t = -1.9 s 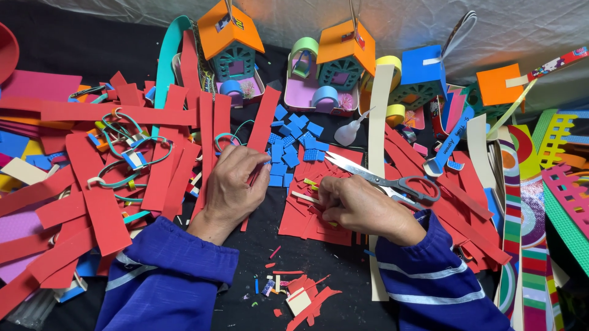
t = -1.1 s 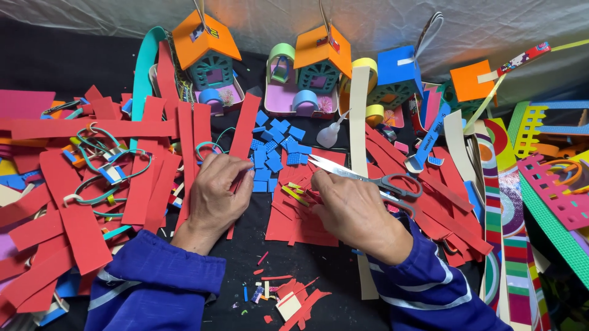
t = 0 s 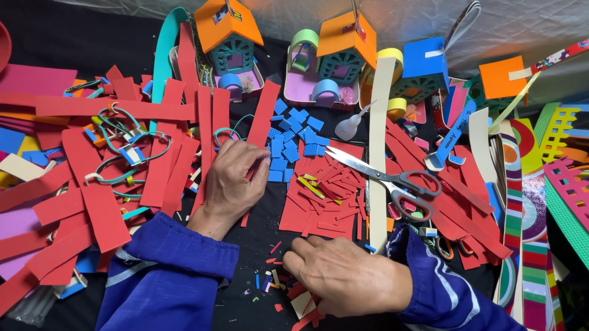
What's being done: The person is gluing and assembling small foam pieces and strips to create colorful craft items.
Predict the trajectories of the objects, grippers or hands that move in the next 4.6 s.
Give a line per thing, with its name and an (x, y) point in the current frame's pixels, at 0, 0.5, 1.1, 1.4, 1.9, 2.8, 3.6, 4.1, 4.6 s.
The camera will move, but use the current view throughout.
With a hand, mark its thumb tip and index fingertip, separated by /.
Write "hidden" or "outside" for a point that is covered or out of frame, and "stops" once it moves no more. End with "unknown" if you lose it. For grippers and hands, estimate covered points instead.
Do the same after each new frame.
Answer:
long red foam strip: hidden hidden hidden hidden (451, 158) (272, 180) (272, 183) stops
small blue foam square: hidden hidden hidden hidden hidden hidden (305, 178) (301, 232) (302, 234)
left hand: (267, 157)/(268, 155) (241, 145)/(251, 137) (257, 152)/(260, 145) (257, 151)/(260, 147) (258, 152)/(261, 149) (270, 157)/(280, 151) (269, 187)/(274, 157) (263, 182)/(275, 157) (263, 184)/(275, 157)
right hand: (322, 294)/(306, 273) (268, 293)/(272, 276) (332, 229)/(311, 231) (444, 137)/(441, 140) (443, 140)/(446, 144) (306, 201)/(301, 191) (308, 187)/(304, 174) (311, 238)/(303, 225) (342, 138)/(364, 115)

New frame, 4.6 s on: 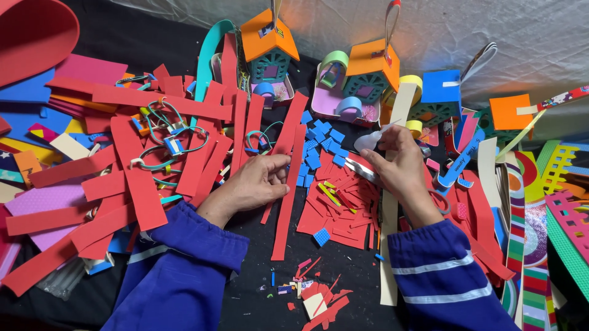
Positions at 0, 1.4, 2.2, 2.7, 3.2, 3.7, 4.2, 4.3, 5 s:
long red foam strip: (290, 191) (288, 188) (288, 190) (279, 160) (276, 152) (266, 140) (256, 133) stops
gray-handled scissors: (377, 178) (377, 178) (377, 178) (377, 178) (377, 178) (389, 186) (395, 198) (397, 200) (380, 188)
small white glue bottle: (368, 142) (332, 221) (328, 221) (412, 149) (370, 138) stops
left hand: (283, 188)/(296, 164) (280, 182)/(289, 177) (280, 182)/(289, 179) (278, 164)/(287, 137) (282, 150)/(282, 137) (269, 134)/(265, 123) (261, 129)/(260, 122) (260, 130)/(258, 122) (258, 129)/(252, 119)
right hand: (361, 152)/(383, 133) (336, 224)/(321, 217) (332, 222)/(318, 218) (402, 160)/(413, 139) (358, 144)/(365, 130) (390, 198)/(391, 187) (417, 222)/(416, 201) (428, 224)/(417, 190) (356, 204)/(363, 166)

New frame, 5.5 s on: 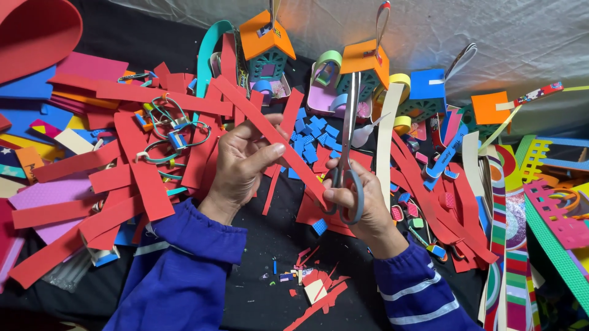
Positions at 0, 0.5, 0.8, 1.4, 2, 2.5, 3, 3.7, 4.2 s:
long red foam strip: (274, 139) (241, 85) (242, 90) (254, 90) (252, 88) (249, 85) (255, 92) (258, 98) (283, 110)
gray-handled scissors: (346, 152) (349, 156) (318, 174) (315, 173) (316, 171) (314, 170) (313, 169) (310, 175) (365, 160)
left hand: (283, 147)/(279, 117) (286, 141)/(285, 133) (276, 132)/(272, 120) (288, 143)/(283, 128) (289, 143)/(285, 131) (291, 143)/(287, 132) (279, 143)/(268, 113) (279, 145)/(267, 109) (297, 163)/(290, 121)
right hand: (323, 191)/(329, 164) (326, 193)/(331, 167) (303, 224)/(314, 186) (303, 221)/(315, 188) (303, 220)/(315, 189) (303, 218)/(314, 188) (302, 217)/(315, 189) (300, 219)/(311, 193) (322, 202)/(341, 164)

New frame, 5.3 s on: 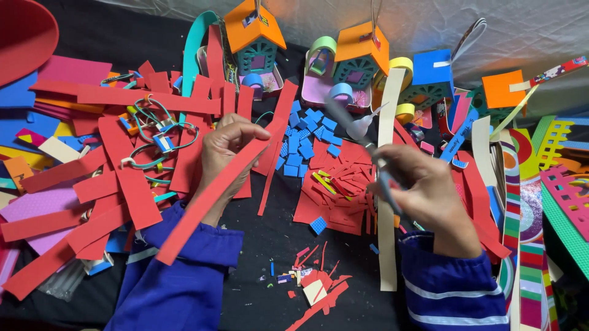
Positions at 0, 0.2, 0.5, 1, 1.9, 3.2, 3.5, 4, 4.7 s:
long red foam strip: (212, 197) (231, 195) (225, 212) (293, 169) (265, 133) (284, 142) (290, 147) (295, 157) (295, 157)
gray-handled scissors: (370, 150) (483, 118) (442, 148) (418, 171) (412, 169) stops
small white glue bottle: (361, 126) (361, 126) (361, 126) (361, 126) (361, 126) (337, 162) (322, 188) (318, 191) (332, 189)
left hand: (269, 141)/(265, 133) (275, 152)/(282, 148) (284, 185)/(288, 181) (266, 211)/(272, 214) (271, 176)/(279, 152) (271, 175)/(267, 173) (271, 174)/(284, 159) (273, 182)/(289, 161) (272, 183)/(287, 165)
right hand: (366, 184)/(370, 156) (445, 135)/(484, 119) (427, 169)/(451, 160) (419, 196)/(432, 179) (436, 197)/(429, 192) (338, 172)/(334, 160) (336, 193)/(315, 184) (332, 192)/(312, 184) (341, 200)/(331, 185)

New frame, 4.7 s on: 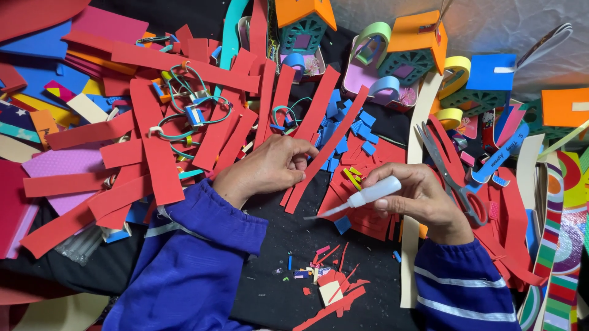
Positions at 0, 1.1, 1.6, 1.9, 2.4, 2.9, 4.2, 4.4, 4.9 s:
small white glue bottle: (374, 192) (349, 180) (347, 180) (348, 180) (356, 176) (361, 175) (355, 180) (355, 179) (363, 172)
left hand: (300, 174)/(318, 157) (301, 174)/(319, 160) (301, 174)/(319, 162) (301, 174)/(319, 162) (299, 172)/(314, 163) (298, 178)/(313, 166) (298, 179)/(312, 172) stops
right hand: (375, 204)/(366, 187) (344, 183)/(338, 179) (341, 184)/(336, 180) (340, 184)/(337, 180) (351, 176)/(345, 173) (357, 177)/(351, 174) (347, 182)/(343, 179) (349, 182)/(345, 179) (358, 175)/(354, 172)

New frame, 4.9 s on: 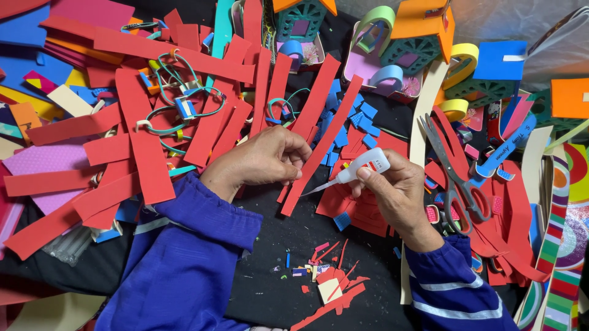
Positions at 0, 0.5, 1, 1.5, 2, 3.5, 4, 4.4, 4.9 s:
small white glue bottle: (364, 166) (361, 168) (359, 170) (363, 165) (365, 166) (377, 160) (381, 159) (386, 159) (381, 168)
right hand: (358, 169)/(354, 166) (353, 170)/(350, 167) (351, 172)/(347, 169) (358, 168)/(355, 166) (359, 168)/(356, 166) (372, 164)/(369, 157) (374, 161)/(372, 157) (378, 160)/(377, 156) (372, 169)/(375, 166)

